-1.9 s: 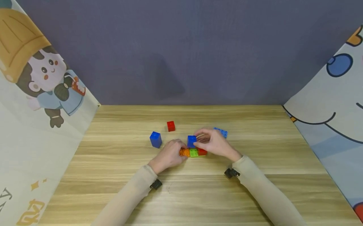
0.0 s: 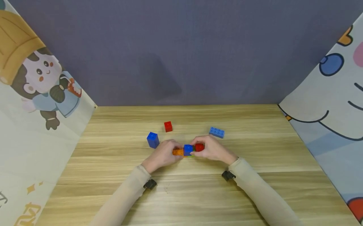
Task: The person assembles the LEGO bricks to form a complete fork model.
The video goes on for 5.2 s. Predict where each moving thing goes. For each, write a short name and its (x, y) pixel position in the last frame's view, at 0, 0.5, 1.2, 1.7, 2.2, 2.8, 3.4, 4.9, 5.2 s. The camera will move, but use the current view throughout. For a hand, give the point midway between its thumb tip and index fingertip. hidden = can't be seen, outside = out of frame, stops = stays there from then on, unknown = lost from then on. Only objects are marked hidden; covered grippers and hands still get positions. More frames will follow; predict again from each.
left hand: (185, 154) (183, 155) (183, 155) (183, 155) (183, 154) (181, 150) (176, 136) (168, 126) (168, 126)

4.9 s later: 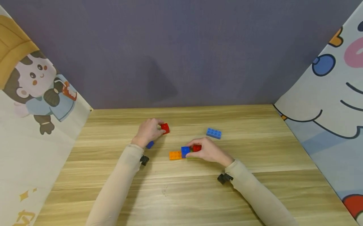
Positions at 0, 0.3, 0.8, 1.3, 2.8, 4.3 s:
red square brick: (165, 128) (165, 128) (167, 128) (169, 138) (173, 152) (174, 153)
left hand: (165, 128) (165, 127) (167, 127) (170, 137) (173, 153) (174, 154)

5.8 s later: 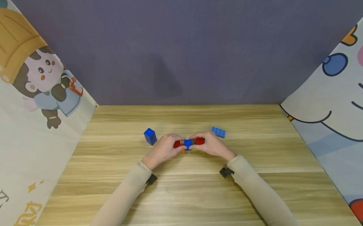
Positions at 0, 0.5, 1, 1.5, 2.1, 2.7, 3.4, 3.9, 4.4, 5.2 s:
short dark blue square brick: (188, 144) (187, 143) (185, 140) (184, 140) (184, 140) (184, 140) stops
red square brick: (177, 144) (176, 143) (174, 140) (173, 140) (173, 140) (173, 139) stops
light blue 2x4 brick: (218, 132) (218, 132) (218, 132) (218, 132) (217, 133) (212, 142) (203, 150) (193, 154) (189, 153) (190, 154)
left hand: (188, 145) (187, 144) (184, 140) (184, 139) (184, 140) (184, 139) stops
right hand: (191, 145) (205, 137) (222, 132) (225, 132) (224, 134) (219, 143) (210, 151) (199, 155) (195, 155) (197, 150)

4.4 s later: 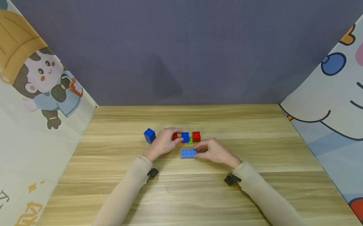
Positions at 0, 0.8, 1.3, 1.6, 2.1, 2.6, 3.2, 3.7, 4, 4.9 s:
short dark blue square brick: (185, 137) (185, 138) (185, 137) (185, 137) (185, 137) (186, 139) (189, 142) (190, 146) (190, 148) (190, 150)
red square brick: (175, 137) (174, 137) (174, 137) (174, 137) (174, 137) (176, 138) (177, 141) (178, 145) stops
red brick on lime green plate: (196, 137) (196, 136) (196, 136) (196, 136) (196, 136) (198, 139) (201, 142) (202, 146) stops
orange flat plate: (180, 144) (181, 144) (180, 143) (180, 143) (181, 144) (182, 146) (184, 148) hidden hidden (183, 155)
left hand: (185, 136) (185, 136) (184, 136) (184, 136) (184, 136) (186, 139) (189, 142) (190, 146) (190, 148) (189, 150)
right hand: (195, 155) (196, 150) (200, 137) (201, 136) (200, 136) (202, 139) (206, 143) (207, 147) (207, 149) (207, 151)

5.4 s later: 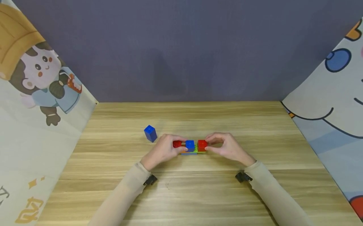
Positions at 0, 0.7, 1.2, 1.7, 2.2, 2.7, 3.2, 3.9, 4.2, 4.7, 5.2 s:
short dark blue square brick: (190, 146) (190, 146) (191, 141) (190, 138) stops
red square brick: (178, 144) (178, 145) (179, 140) (178, 137) stops
red brick on lime green plate: (202, 146) (202, 146) (203, 140) (202, 136) stops
orange flat plate: (183, 151) (183, 151) hidden hidden hidden (181, 143) stops
light blue 2x4 brick: (189, 154) (190, 154) (190, 150) (189, 147) stops
left hand: (189, 147) (189, 146) (190, 142) (190, 138) (190, 138) (184, 132) (160, 126) (150, 132) (150, 132) (152, 132) (154, 136)
right hand: (207, 147) (204, 144) (193, 142) (193, 138) stops

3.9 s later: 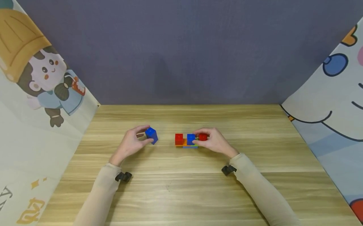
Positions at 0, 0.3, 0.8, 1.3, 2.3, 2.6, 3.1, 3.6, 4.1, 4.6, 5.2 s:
short dark blue square brick: (191, 139) (191, 139) (191, 139) (191, 139) (193, 137) (193, 136) (193, 136) (193, 136) (193, 136) (193, 136) (193, 130)
red square brick: (179, 139) (179, 139) (179, 139) (179, 139) (181, 135) (181, 135) (181, 135) (181, 135) (181, 135) (181, 135) (180, 130)
red brick on lime green plate: (203, 137) (203, 138) (203, 138) (203, 138) (204, 135) (204, 135) (204, 134) (204, 134) (204, 135) (205, 134) (206, 130)
orange flat plate: (182, 145) (182, 145) (182, 145) (183, 145) (185, 140) (186, 140) (185, 139) (185, 140) (185, 140) (185, 140) (184, 136)
tall dark blue brick: (151, 136) (151, 135) (152, 136) (154, 139) (175, 147) (181, 149) (182, 151) stops
left hand: (151, 134) (151, 134) (153, 134) (156, 138) (178, 148) (184, 151) (186, 152) (183, 152) stops
right hand: (194, 139) (194, 139) (194, 139) (194, 139) (195, 136) (196, 135) (195, 135) (195, 135) (196, 135) (196, 135) (197, 131)

